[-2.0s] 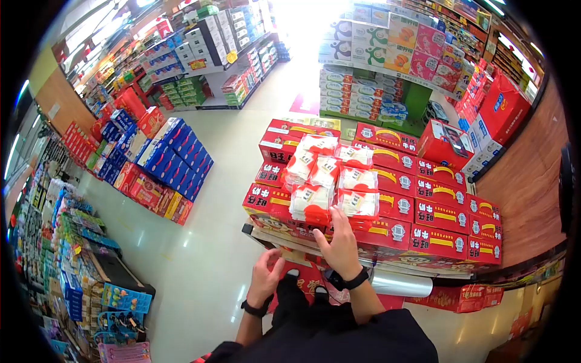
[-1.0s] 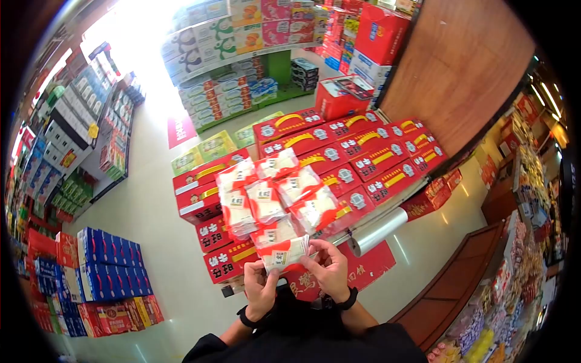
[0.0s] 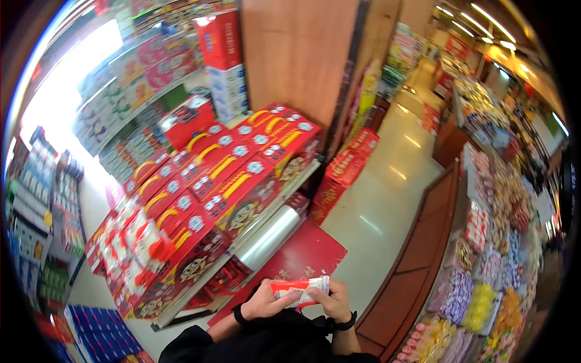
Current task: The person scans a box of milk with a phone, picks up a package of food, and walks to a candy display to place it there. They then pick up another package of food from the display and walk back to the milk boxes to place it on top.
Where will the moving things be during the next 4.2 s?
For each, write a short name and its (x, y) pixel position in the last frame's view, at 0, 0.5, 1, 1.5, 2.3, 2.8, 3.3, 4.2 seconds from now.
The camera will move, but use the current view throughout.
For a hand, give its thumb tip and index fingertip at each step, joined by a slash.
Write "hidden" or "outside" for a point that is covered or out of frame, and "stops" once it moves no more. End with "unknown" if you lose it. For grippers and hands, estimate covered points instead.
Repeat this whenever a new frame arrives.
red and white snack packet: (300, 290) (378, 240) (423, 184) (464, 184) (489, 214) (491, 217) (485, 224) (490, 228)
left hand: (297, 293)/(302, 285) (370, 244)/(369, 245) (412, 191)/(412, 195) (454, 190)/(453, 193) (481, 212)/(480, 214) (484, 217)/(484, 218) (475, 227)/(475, 226) (465, 255)/(466, 253)
right hand: (310, 287)/(306, 283) (374, 246)/(370, 246) (419, 195)/(413, 193) (460, 192)/(454, 190) (483, 220)/(479, 224) (482, 229)/(482, 233) (480, 235)/(480, 241) (468, 256)/(467, 263)

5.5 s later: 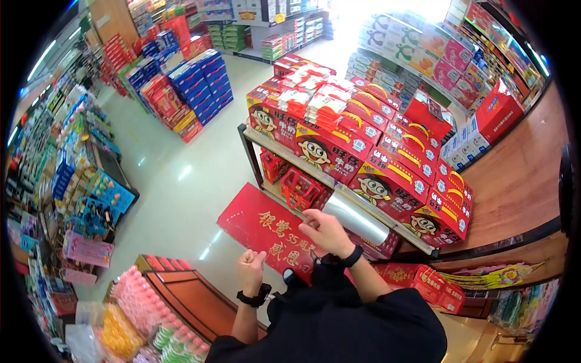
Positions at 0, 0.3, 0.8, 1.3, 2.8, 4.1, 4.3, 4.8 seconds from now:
red and white snack packet: (327, 106) (327, 106) (327, 106) (327, 106) (354, 286) outside outside outside
left hand: (263, 250)/(249, 261) (273, 203)/(259, 216) (301, 116)/(297, 119) (314, 105)/(313, 97) (348, 281)/(360, 275) outside outside outside
right hand: (303, 225)/(305, 214) (334, 159)/(340, 153) (349, 119)/(354, 119) (338, 109)/(342, 114) (354, 297)/(357, 298) outside outside outside

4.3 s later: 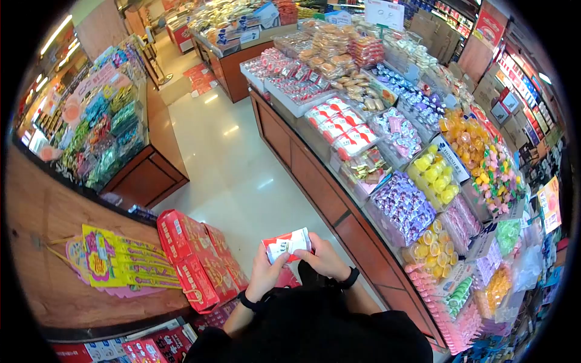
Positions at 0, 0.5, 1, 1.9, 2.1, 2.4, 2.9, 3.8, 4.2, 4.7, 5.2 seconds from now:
red and white snack packet: (287, 246) (332, 180) (347, 147) stops
left hand: (286, 250)/(278, 241) (331, 175)/(328, 172) (346, 134)/(344, 127) (346, 138)/(351, 134) (367, 152)/(371, 146) (386, 242)/(393, 242) (357, 343)/(363, 344) outside/(336, 359) outside outside outside
right hand: (297, 250)/(299, 239) (348, 176)/(349, 174) (356, 146)/(360, 150) (365, 150)/(370, 157) (375, 167)/(380, 173) (392, 236)/(392, 242) (370, 354)/(370, 356) outside outside outside outside

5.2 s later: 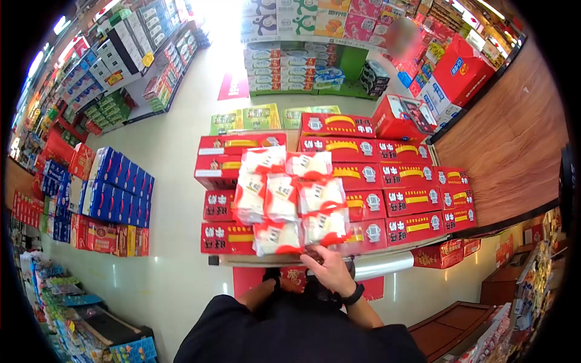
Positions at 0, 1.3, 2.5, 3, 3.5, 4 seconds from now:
red and white snack packet: (325, 226) (313, 275) (437, 343) (477, 320) (484, 324) (487, 345)
left hand: (306, 286)/(305, 280) (296, 279)/(307, 275) (440, 334)/(428, 339) (477, 311)/(471, 317) (485, 314)/(479, 319) (491, 337)/(485, 339)
right hand: (303, 259)/(306, 252) (333, 294)/(333, 292) (442, 355)/(432, 356) (480, 331)/(472, 334) (485, 334)/(479, 335) (486, 354)/(481, 354)

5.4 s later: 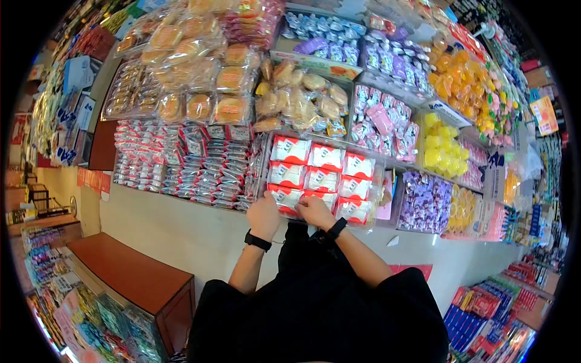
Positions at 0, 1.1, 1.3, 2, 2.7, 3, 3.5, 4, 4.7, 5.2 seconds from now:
red and white snack packet: hidden hidden hidden outside outside outside outside outside outside (439, 362)
left hand: (271, 203)/(267, 198) (377, 217)/(376, 204) (432, 267)/(435, 258) (453, 315)/(456, 312) (451, 341)/(451, 340) (448, 345)/(447, 344) outside outside outside (438, 362)/(435, 362)
right hand: (297, 203)/(301, 205) (436, 269)/(434, 263) (448, 288)/(446, 282) (457, 319)/(455, 318) (450, 356)/(446, 358) outside outside outside outside (441, 359)/(439, 360)

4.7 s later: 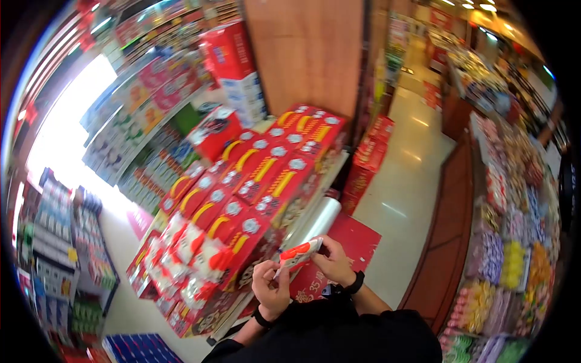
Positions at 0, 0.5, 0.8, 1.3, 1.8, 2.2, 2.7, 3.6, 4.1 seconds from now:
red and white snack packet: (299, 253) (419, 230) (442, 225) (472, 175) (485, 160) (499, 152) (505, 161) (500, 164) (501, 164)
left hand: (284, 269)/(271, 263) (414, 233)/(414, 229) (438, 227)/(435, 229) (469, 171)/(467, 177) (481, 156)/(481, 164) (495, 149)/(495, 154) (500, 158)/(498, 160) (496, 165)/(498, 166) (498, 177)/(500, 181)
right hand: (311, 251)/(309, 244) (430, 231)/(430, 227) (450, 226)/(451, 229) (476, 178)/(473, 179) (487, 167)/(484, 166) (501, 157)/(498, 158) (505, 167)/(503, 168) (494, 173)/(493, 176) (499, 180)/(499, 184)

